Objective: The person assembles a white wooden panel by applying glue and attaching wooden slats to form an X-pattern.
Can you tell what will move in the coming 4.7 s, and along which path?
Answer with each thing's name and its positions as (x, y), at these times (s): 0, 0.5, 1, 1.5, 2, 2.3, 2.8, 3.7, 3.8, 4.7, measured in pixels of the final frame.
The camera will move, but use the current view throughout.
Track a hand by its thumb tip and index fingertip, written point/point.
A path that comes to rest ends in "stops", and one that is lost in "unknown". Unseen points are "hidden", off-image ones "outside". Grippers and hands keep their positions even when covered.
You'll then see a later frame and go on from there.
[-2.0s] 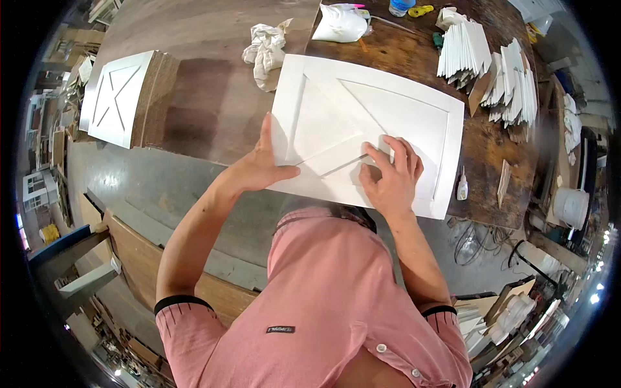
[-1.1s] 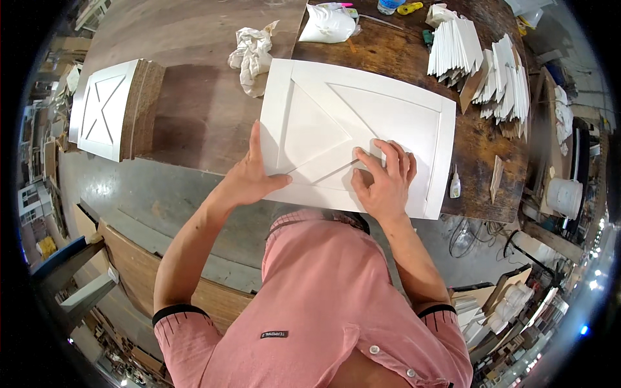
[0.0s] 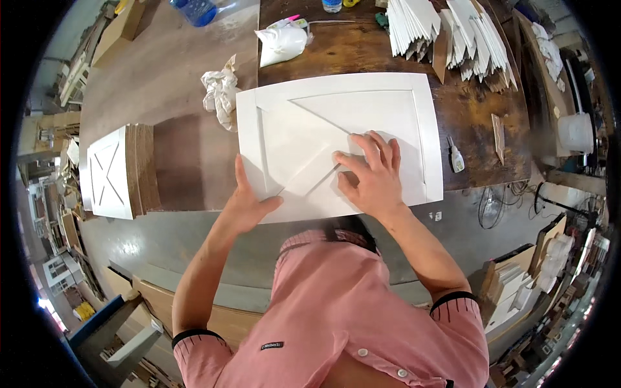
left hand: (276, 197)/(235, 155) (268, 196)/(227, 153) (274, 196)/(234, 152) (272, 194)/(230, 152) (271, 195)/(231, 156) (268, 192)/(230, 154) (265, 192)/(228, 154) (276, 192)/(233, 149) stops

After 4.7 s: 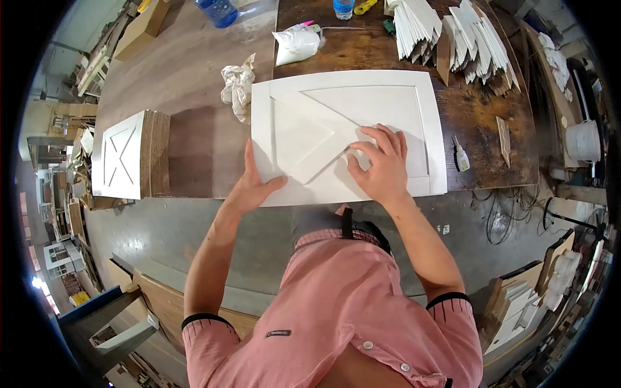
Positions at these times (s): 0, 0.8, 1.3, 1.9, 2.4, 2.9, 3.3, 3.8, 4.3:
small white glue bottle: (462, 158) (462, 158) (462, 158) (462, 158) (462, 153) (473, 134) (420, 117) (396, 107) (389, 106)
left hand: (283, 178)/(249, 140) (272, 135)/(262, 134) (280, 112)/(259, 82) (277, 137)/(252, 115) (287, 184)/(250, 144) (280, 150)/(254, 119) (289, 109)/(283, 82) stops
right hand: (352, 160)/(354, 147) (357, 154)/(359, 142) (361, 155)/(363, 144) (464, 164)/(473, 158) (461, 159)/(466, 161) (474, 143)/(476, 133) (413, 131)/(412, 122) (393, 131)/(395, 125) (390, 136)/(393, 127)

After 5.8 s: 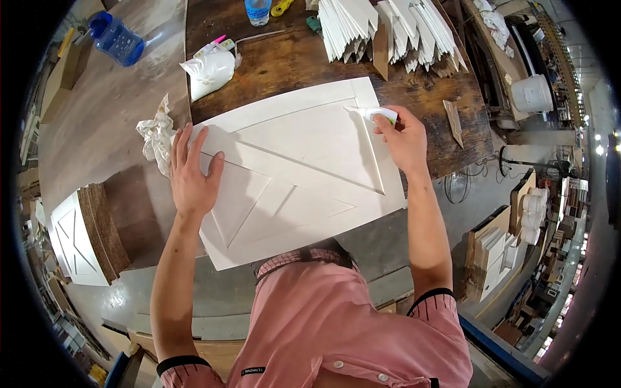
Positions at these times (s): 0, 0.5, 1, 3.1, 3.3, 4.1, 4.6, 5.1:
small white glue bottle: (380, 115) (378, 115) (381, 116) (428, 149) stops
white wooden slat with brown back: (453, 122) (453, 122) (453, 122) (372, 162) (377, 179) (362, 220) (329, 233) (341, 231)
right hand: (376, 119)/(379, 112) (374, 118)/(378, 111) (376, 120)/(381, 112) (368, 180)/(389, 156) (375, 184)/(396, 162) (360, 236)/(360, 205) (367, 271)/(370, 244) (361, 257)/(358, 239)

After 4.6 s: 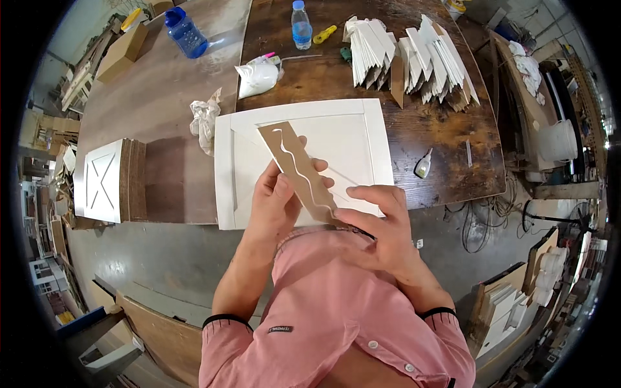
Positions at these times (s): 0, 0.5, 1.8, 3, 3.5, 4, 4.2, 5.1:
white wooden slat with brown back: (300, 173) (308, 172) (314, 178) (315, 180) (304, 170) (291, 165) (295, 166) (267, 154)
left hand: (283, 171)/(300, 140) (292, 169)/(314, 144) (307, 177)/(327, 155) (313, 182)/(327, 160) (292, 166)/(312, 145) (275, 158)/(294, 138) (276, 158)/(298, 139) (246, 147)/(275, 132)
right hand: (337, 241)/(340, 210) (334, 227)/(329, 200) (331, 208)/(326, 173) (332, 203)/(322, 170) (331, 232)/(321, 202) (331, 240)/(330, 204) (325, 236)/(325, 195) (447, 218)/(441, 212)

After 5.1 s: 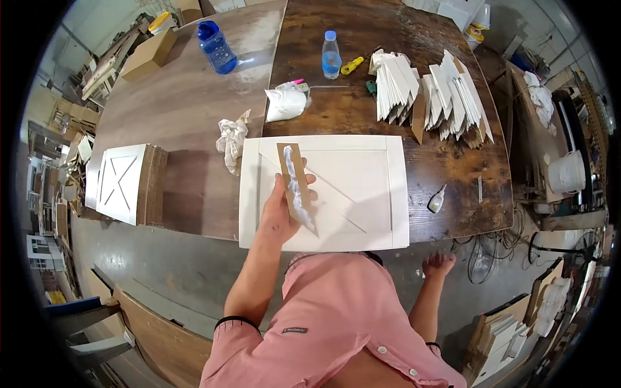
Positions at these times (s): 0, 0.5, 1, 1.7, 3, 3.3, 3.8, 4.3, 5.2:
white wooden slat with brown back: (296, 187) (308, 181) (348, 193) (363, 160) (362, 165) (356, 167) (349, 171) stops
left hand: (272, 174)/(300, 163) (291, 174)/(305, 158) (333, 198)/(324, 172) (349, 182)/(343, 159) (351, 178)/(347, 158) (346, 172)/(345, 155) (325, 184)/(321, 141) (325, 187)/(323, 140) (324, 189)/(322, 140)
right hand: (454, 249)/(448, 243) (452, 235)/(455, 228) (355, 219)/(363, 185) (388, 178)/(394, 164) (378, 185)/(386, 168) (366, 180)/(368, 156) (363, 184)/(361, 158) (365, 186)/(362, 161) (359, 189)/(361, 160)

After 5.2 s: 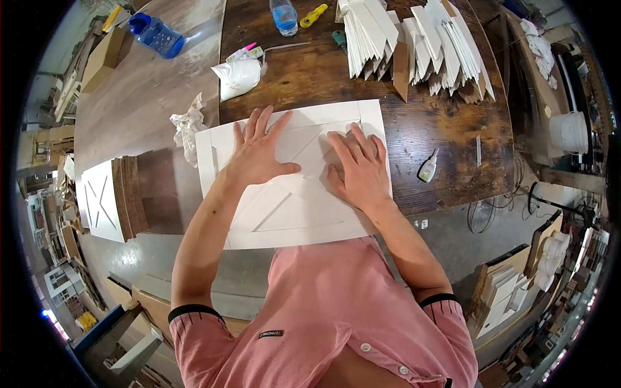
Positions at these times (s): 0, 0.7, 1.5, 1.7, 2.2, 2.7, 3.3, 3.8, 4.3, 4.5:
right hand: (334, 168)/(332, 135) (337, 167)/(334, 132) (336, 167)/(332, 132) (332, 167)/(332, 133) (334, 166)/(331, 131) (333, 167)/(331, 132) (328, 167)/(328, 133) (317, 169)/(320, 129) stops

